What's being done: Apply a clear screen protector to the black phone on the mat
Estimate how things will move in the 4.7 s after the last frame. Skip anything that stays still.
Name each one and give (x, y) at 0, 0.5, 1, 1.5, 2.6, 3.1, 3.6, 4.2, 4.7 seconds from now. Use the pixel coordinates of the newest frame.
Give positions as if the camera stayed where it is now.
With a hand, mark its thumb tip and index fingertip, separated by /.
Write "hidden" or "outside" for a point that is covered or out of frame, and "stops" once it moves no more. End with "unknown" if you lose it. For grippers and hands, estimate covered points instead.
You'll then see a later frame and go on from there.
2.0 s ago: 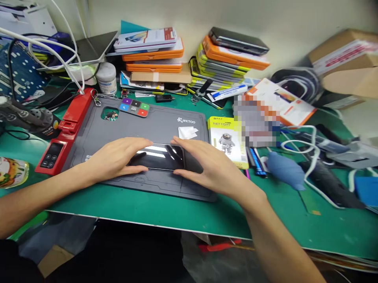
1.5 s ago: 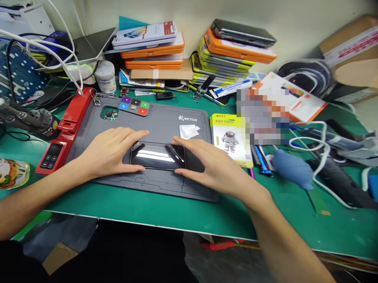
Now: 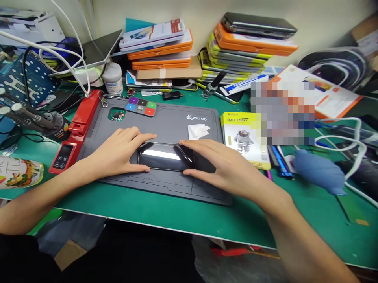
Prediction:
left hand: (148, 167)/(154, 138) (149, 168)/(153, 136) (148, 167)/(153, 136) (148, 167)/(154, 135) (148, 164)/(159, 131) stops

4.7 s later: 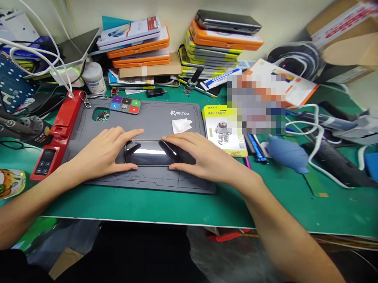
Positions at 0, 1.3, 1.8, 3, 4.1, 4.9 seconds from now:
white cleaning wipe: (181, 126) (181, 126) (181, 126) (179, 125) (171, 139) (155, 144)
left hand: (135, 165)/(142, 131) (135, 165)/(149, 138) (136, 163)/(149, 129) (140, 164)/(139, 134) (140, 166)/(142, 136) (140, 165)/(141, 136)
right hand: (168, 166)/(159, 141) (168, 165)/(158, 141) (168, 165)/(159, 141) (187, 127)/(181, 130) (180, 142)/(170, 142) (160, 162)/(148, 147)

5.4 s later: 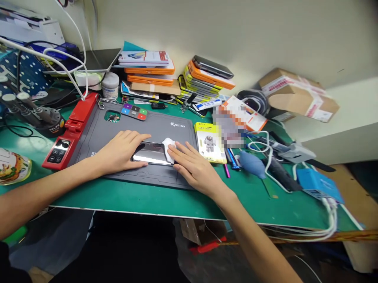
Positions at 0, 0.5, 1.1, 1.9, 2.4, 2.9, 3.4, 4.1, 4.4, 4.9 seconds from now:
white cleaning wipe: (169, 149) (172, 151) (167, 144) (169, 145) (167, 146) (173, 157) (170, 158) (158, 155) (163, 154) (156, 153)
left hand: (146, 162)/(150, 137) (146, 162)/(150, 137) (146, 162)/(150, 136) (146, 162)/(150, 136) (146, 162)/(150, 136) (147, 162)/(150, 136) (147, 162)/(150, 137) (137, 135)/(145, 133) (121, 114)/(138, 126) (120, 111)/(135, 127)
right hand: (174, 164)/(165, 149) (174, 162)/(165, 149) (167, 158)/(163, 144) (171, 156)/(164, 144) (164, 162)/(160, 147) (171, 176)/(167, 157) (164, 179)/(162, 157) (158, 178)/(156, 160) (157, 180)/(158, 159) (153, 175)/(151, 158)

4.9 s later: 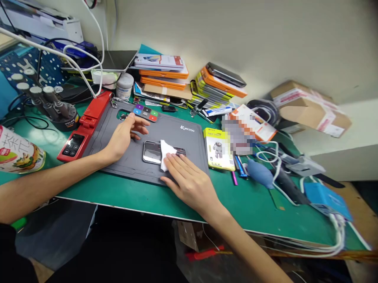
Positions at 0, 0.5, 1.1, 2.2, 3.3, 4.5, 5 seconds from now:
white cleaning wipe: (167, 154) (152, 152) (174, 156) (187, 153) (186, 148) (202, 149) (202, 149)
clear screen protector film: (158, 153) (158, 153) (158, 153) (158, 153) (158, 153) (166, 153) (165, 155)
left hand: (135, 110)/(148, 127) (138, 108)/(139, 133) (138, 112)/(135, 134) (146, 114)/(140, 137) (153, 154)/(155, 149) (154, 156)/(159, 146) (157, 142)/(156, 141)
right hand: (161, 176)/(161, 159) (147, 176)/(147, 157) (171, 177)/(170, 161) (177, 169)/(180, 154) (185, 146)/(184, 149) (181, 162)/(176, 143) (185, 165)/(178, 147)

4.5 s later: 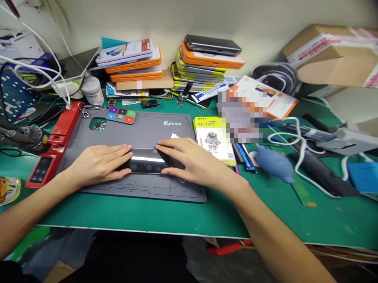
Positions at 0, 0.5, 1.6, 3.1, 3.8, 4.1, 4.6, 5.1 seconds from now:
white cleaning wipe: (175, 137) (175, 137) (175, 137) (175, 137) (175, 137) (175, 137) (175, 137) (177, 152)
clear screen protector film: (146, 160) (146, 162) (147, 160) (147, 161) (147, 158) (146, 155) (142, 154) (118, 118)
left hand: (128, 168)/(134, 156) (131, 152)/(133, 149) (138, 172)/(135, 148) (138, 171)/(141, 146) (138, 171)/(140, 146) (139, 172)/(140, 148) (135, 157)/(137, 142) (99, 116)/(120, 129)
right hand: (161, 170)/(154, 148) (165, 172)/(157, 152) (168, 168)/(161, 150) (170, 151)/(171, 151) (179, 151)/(172, 149) (176, 145)/(167, 145) (160, 173)/(155, 139) (174, 145)/(172, 145)

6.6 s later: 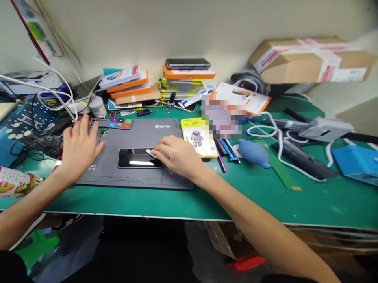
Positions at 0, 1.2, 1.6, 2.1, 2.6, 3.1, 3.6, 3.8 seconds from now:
white cleaning wipe: (152, 153) (150, 158) (146, 160) (145, 162) (135, 159) (127, 162) (122, 165) (124, 152)
left hand: (108, 142)/(105, 124) (102, 134)/(115, 130) (101, 132)/(123, 128) (108, 136)/(124, 128) (106, 135)/(122, 127) (105, 134)/(122, 126) (99, 132)/(119, 122) (99, 130)/(119, 123)
right hand: (153, 149)/(155, 152) (151, 175)/(144, 157) (144, 184)/(141, 160) (141, 183)/(139, 158) (128, 181)/(131, 157) (115, 188)/(121, 159) (109, 189)/(117, 162) (113, 173)/(121, 151)

